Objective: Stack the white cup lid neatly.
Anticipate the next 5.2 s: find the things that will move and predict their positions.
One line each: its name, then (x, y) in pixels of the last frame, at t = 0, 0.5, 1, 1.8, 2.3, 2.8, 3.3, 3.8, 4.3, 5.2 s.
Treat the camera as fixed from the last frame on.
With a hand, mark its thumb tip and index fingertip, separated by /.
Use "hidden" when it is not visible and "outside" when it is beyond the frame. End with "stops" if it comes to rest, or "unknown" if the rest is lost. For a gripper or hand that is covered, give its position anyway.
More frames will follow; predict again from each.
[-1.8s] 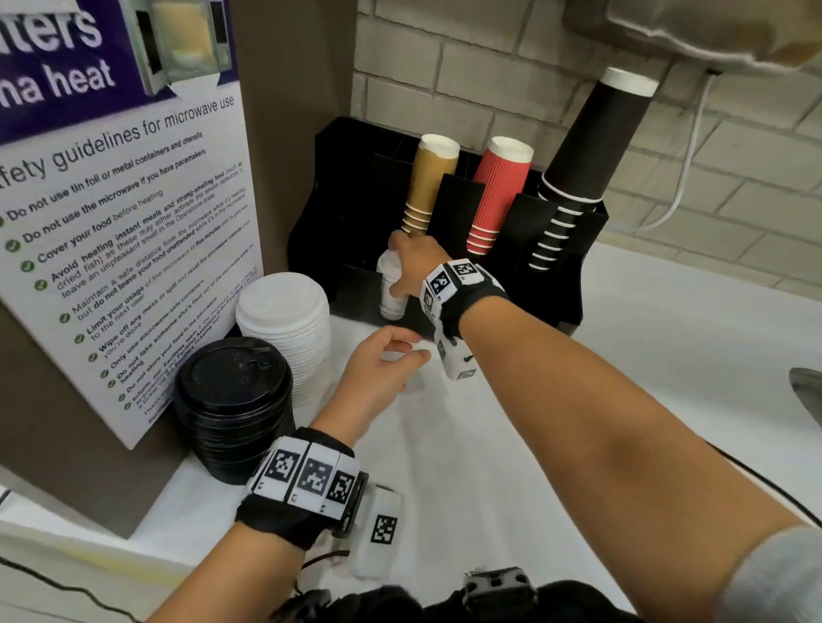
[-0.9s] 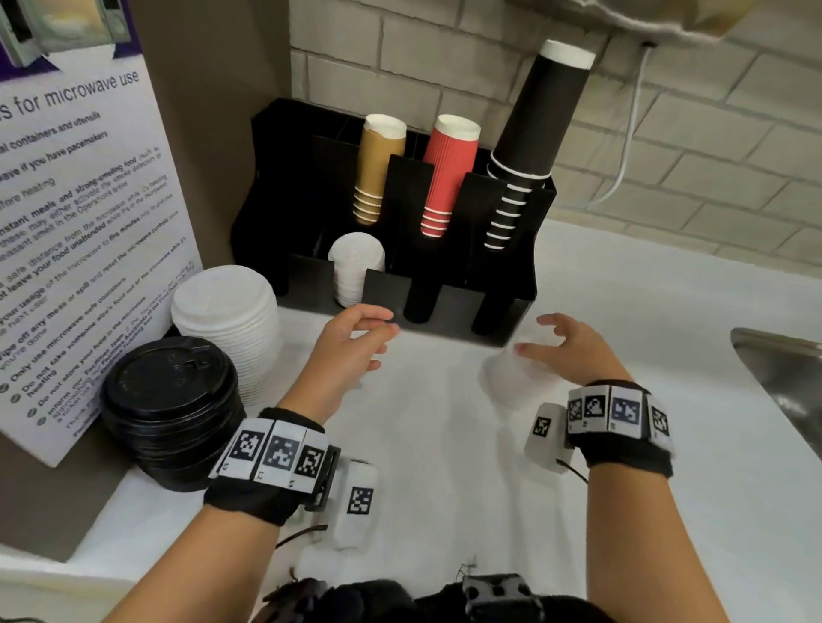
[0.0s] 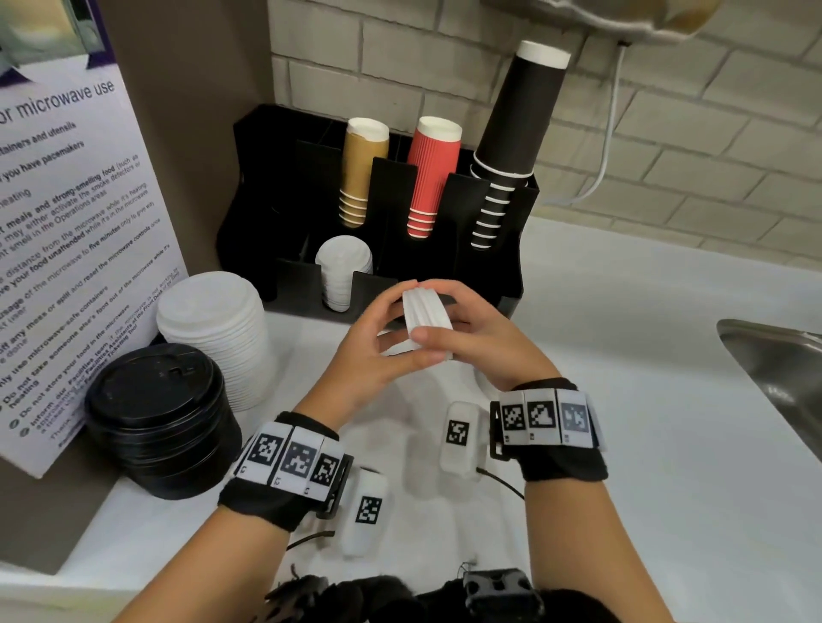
bunch of small white lids: (426, 313) (413, 314) (388, 229) (333, 237) (328, 238) (333, 219) (347, 298) (339, 307) (337, 229) (331, 247)
left hand: (443, 353)/(420, 282) (437, 363)/(406, 283) (393, 327)/(373, 298) (326, 271)/(304, 261) (327, 294)/(317, 256) (325, 290)/(316, 265) (315, 279)/(318, 266) (298, 279)/(325, 269) (315, 293)/(333, 293) (322, 295)/(347, 297)
right hand: (409, 333)/(414, 290) (399, 340)/(405, 292) (371, 247)/(393, 199) (330, 267)/(337, 208) (346, 234)/(347, 236) (360, 229)/(347, 205) (335, 331)/(330, 281) (337, 347)/(310, 276) (341, 263)/(346, 203) (333, 271)/(344, 223)

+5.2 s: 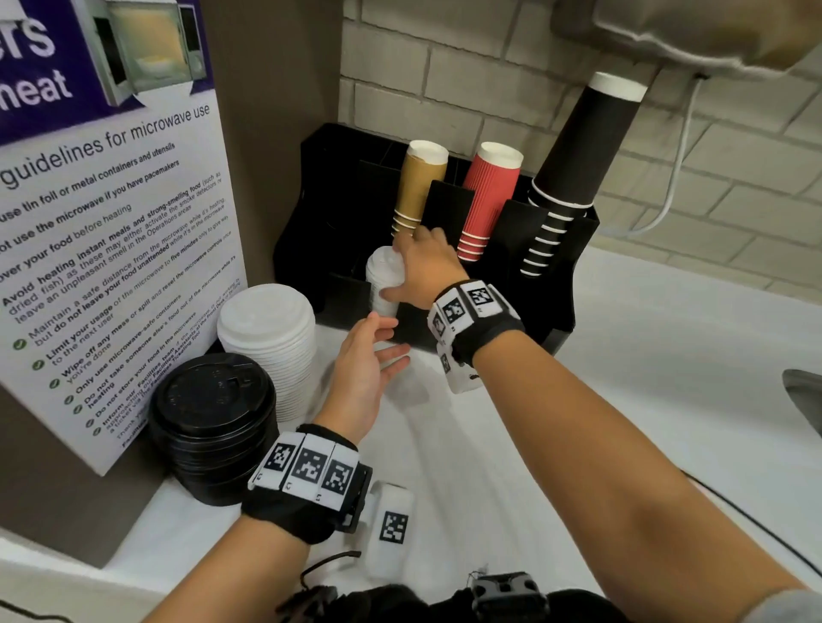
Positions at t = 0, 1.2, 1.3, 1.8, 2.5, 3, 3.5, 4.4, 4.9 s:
bunch of small white lids: hidden (529, 355) (495, 349) (467, 352) (458, 340) (449, 328) (384, 256) (394, 258) (394, 258)
left hand: (373, 314)/(397, 318) (466, 366)/(455, 325) (493, 383)/(459, 310) (473, 386)/(456, 311) (467, 376)/(449, 303) (463, 373)/(434, 287) (401, 339)/(401, 323) (412, 336)/(415, 322) (428, 343)/(432, 332)
right hand: (383, 289)/(397, 243) (504, 374)/(522, 329) (469, 370)/(481, 316) (456, 368)/(453, 320) (454, 357)/(452, 306) (431, 353)/(439, 298) (386, 280)/(376, 229) (525, 303)/(522, 286) (530, 440)/(541, 380)

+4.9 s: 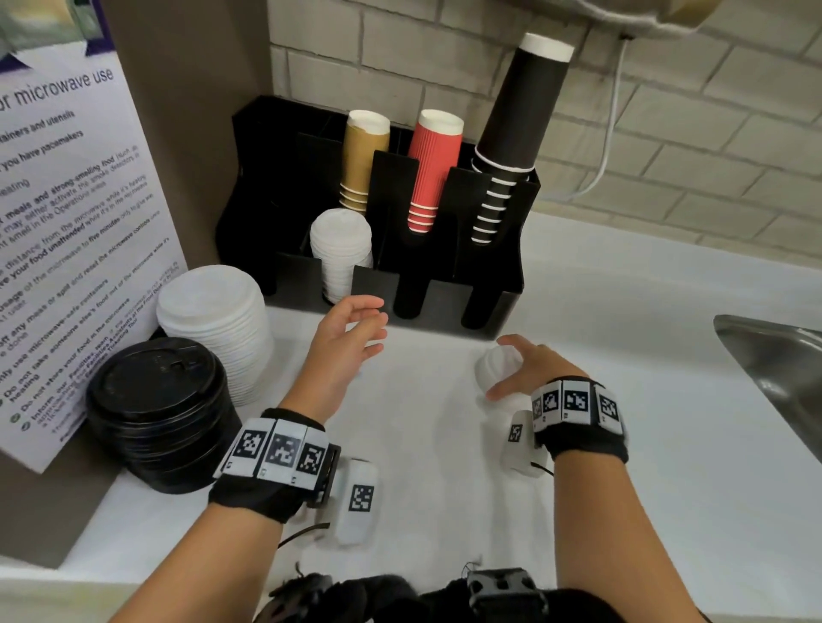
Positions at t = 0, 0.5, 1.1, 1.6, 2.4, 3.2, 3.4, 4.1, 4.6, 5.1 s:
bunch of small white lids: (498, 367) (489, 325) (412, 313) (397, 291) (323, 226) (346, 223) stops
bunch of small white lids: hidden hidden hidden hidden hidden hidden hidden (436, 331) (457, 378) (425, 310)
left hand: (380, 313)/(383, 302) (422, 332)/(409, 293) (428, 357)/(402, 285) (409, 345)/(373, 263) (369, 312)/(367, 292) (372, 306)/(373, 287) (385, 308)/(388, 291) (438, 374)/(409, 293) (408, 332)/(401, 294) (434, 354)/(412, 272)
right hand: (488, 398)/(496, 342) (472, 351)/(477, 304) (405, 345)/(405, 292) (384, 319)/(388, 266) (330, 258)/(320, 197) (446, 250)/(449, 256) (478, 350)/(485, 329) (417, 352)/(415, 307) (451, 407)/(452, 366) (413, 330)/(412, 279)

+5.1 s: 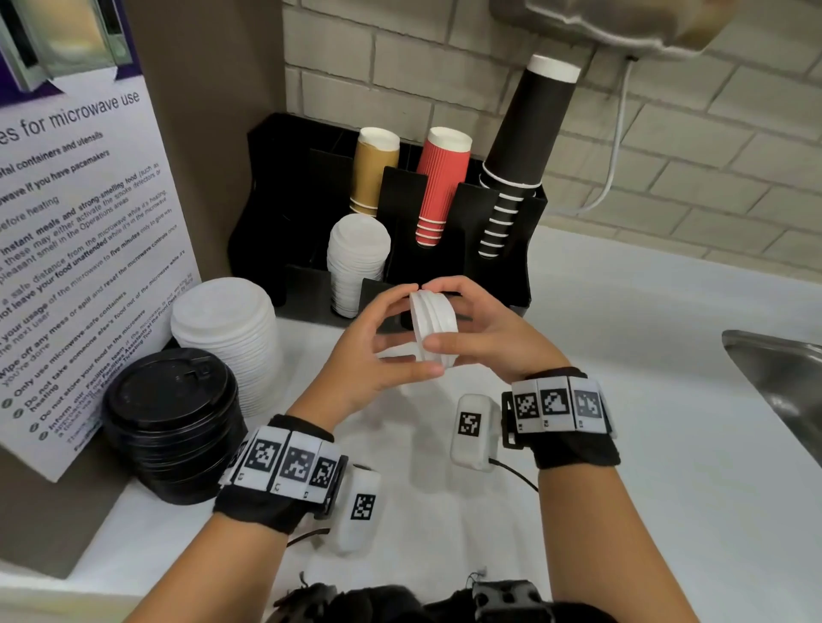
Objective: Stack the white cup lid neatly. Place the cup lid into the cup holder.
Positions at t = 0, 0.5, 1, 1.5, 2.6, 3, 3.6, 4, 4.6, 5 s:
bunch of small white lids: (434, 324) (421, 317) (370, 220) (345, 223) (352, 226) stops
tall stack of black lids: (175, 423) (175, 423) (175, 423) (175, 423) (206, 437) (230, 456) (341, 365) (321, 356) (310, 374) (310, 374)
left hand: (443, 368)/(421, 287) (438, 363)/(409, 279) (386, 330)/(376, 305) (384, 332)/(379, 309) (213, 447)/(195, 351) (225, 489)/(253, 383) (363, 357)/(370, 280) (304, 261)/(314, 232) (306, 277)/(287, 235) (369, 308)/(311, 206)
right hand: (422, 344)/(422, 293) (410, 343)/(410, 290) (356, 247)/(378, 200) (348, 256)/(348, 206) (237, 482)/(227, 450) (242, 500)/(232, 427) (355, 377)/(358, 328) (335, 334)/(346, 255) (321, 300)/(317, 239) (339, 282)/(314, 217)

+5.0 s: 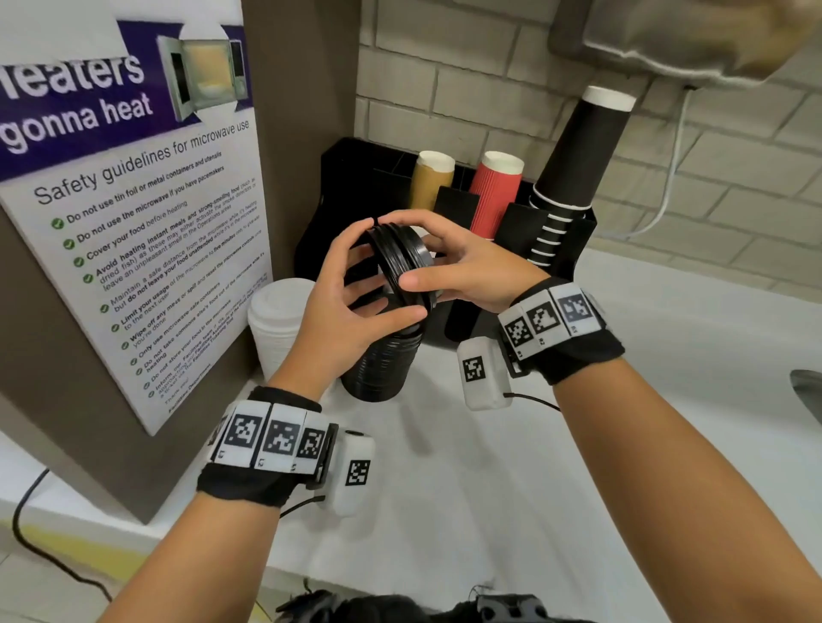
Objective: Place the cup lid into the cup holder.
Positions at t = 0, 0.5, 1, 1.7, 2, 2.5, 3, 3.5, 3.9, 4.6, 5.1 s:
bunch of black lids: (403, 263) (420, 269) (461, 276) hidden hidden hidden hidden hidden hidden hidden hidden
bunch of black lids: hidden hidden hidden hidden (382, 317) (403, 273) (401, 280) (414, 286) (483, 249) (455, 323) hidden
left hand: (425, 309)/(379, 218) (456, 322)/(406, 219) (388, 283)/(354, 228) (370, 282)/(356, 243) (365, 282)/(355, 246) (390, 294)/(356, 236) (419, 333)/(390, 246) (430, 339)/(406, 241) (392, 280)/(375, 235) (379, 286)/(374, 252) (367, 282)/(362, 252)
right hand: (398, 284)/(380, 227) (411, 294)/(404, 232) (457, 310)/(471, 260) (439, 267)/(437, 259) (368, 349)/(390, 302) (381, 293)/(402, 254) (402, 301)/(404, 254) (405, 307)/(410, 259) (462, 267)/(489, 224) (458, 342)/(453, 293) (363, 354)/(372, 300)

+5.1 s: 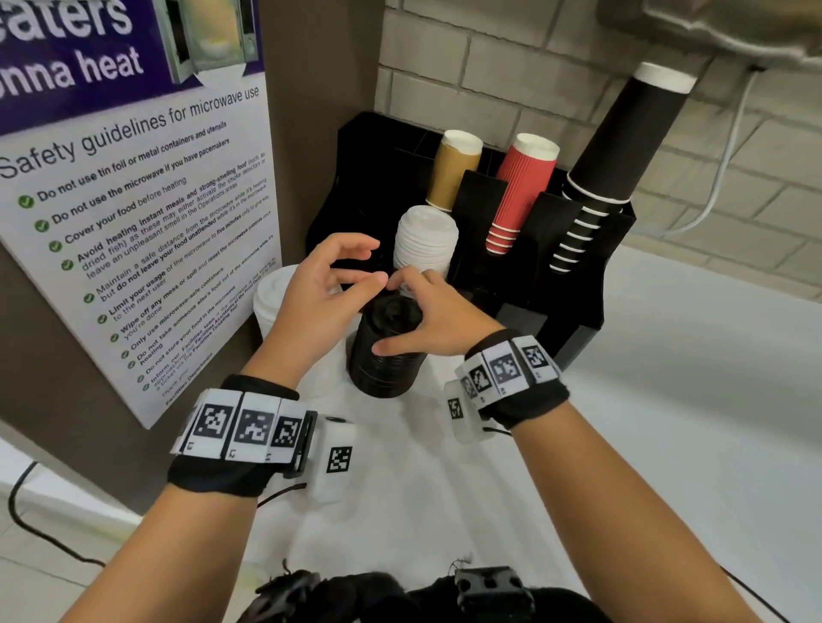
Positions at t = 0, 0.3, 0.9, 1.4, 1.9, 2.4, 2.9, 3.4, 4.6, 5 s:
bunch of black lids: (392, 319) (388, 320) (469, 288) (500, 297) (519, 257) (479, 320) stops
bunch of black lids: hidden hidden hidden hidden hidden hidden hidden (385, 329) (456, 295) (510, 249)
left hand: (381, 274)/(378, 241) (376, 280)/(374, 248) (450, 346)/(427, 245) (470, 354)/(449, 252) (396, 268)/(395, 232) (386, 274)/(387, 241) (376, 274)/(376, 242) (374, 275)/(375, 244) (466, 356)/(451, 250) (427, 304)/(411, 234)
right hand: (374, 349)/(385, 292) (372, 356)/(379, 297) (423, 318)/(433, 247) (448, 327)/(459, 253) (484, 275)/(511, 226) (470, 324)/(474, 278) (463, 282)/(462, 252) (371, 364)/(381, 296) (446, 324)/(458, 255) (487, 263)/(518, 215)

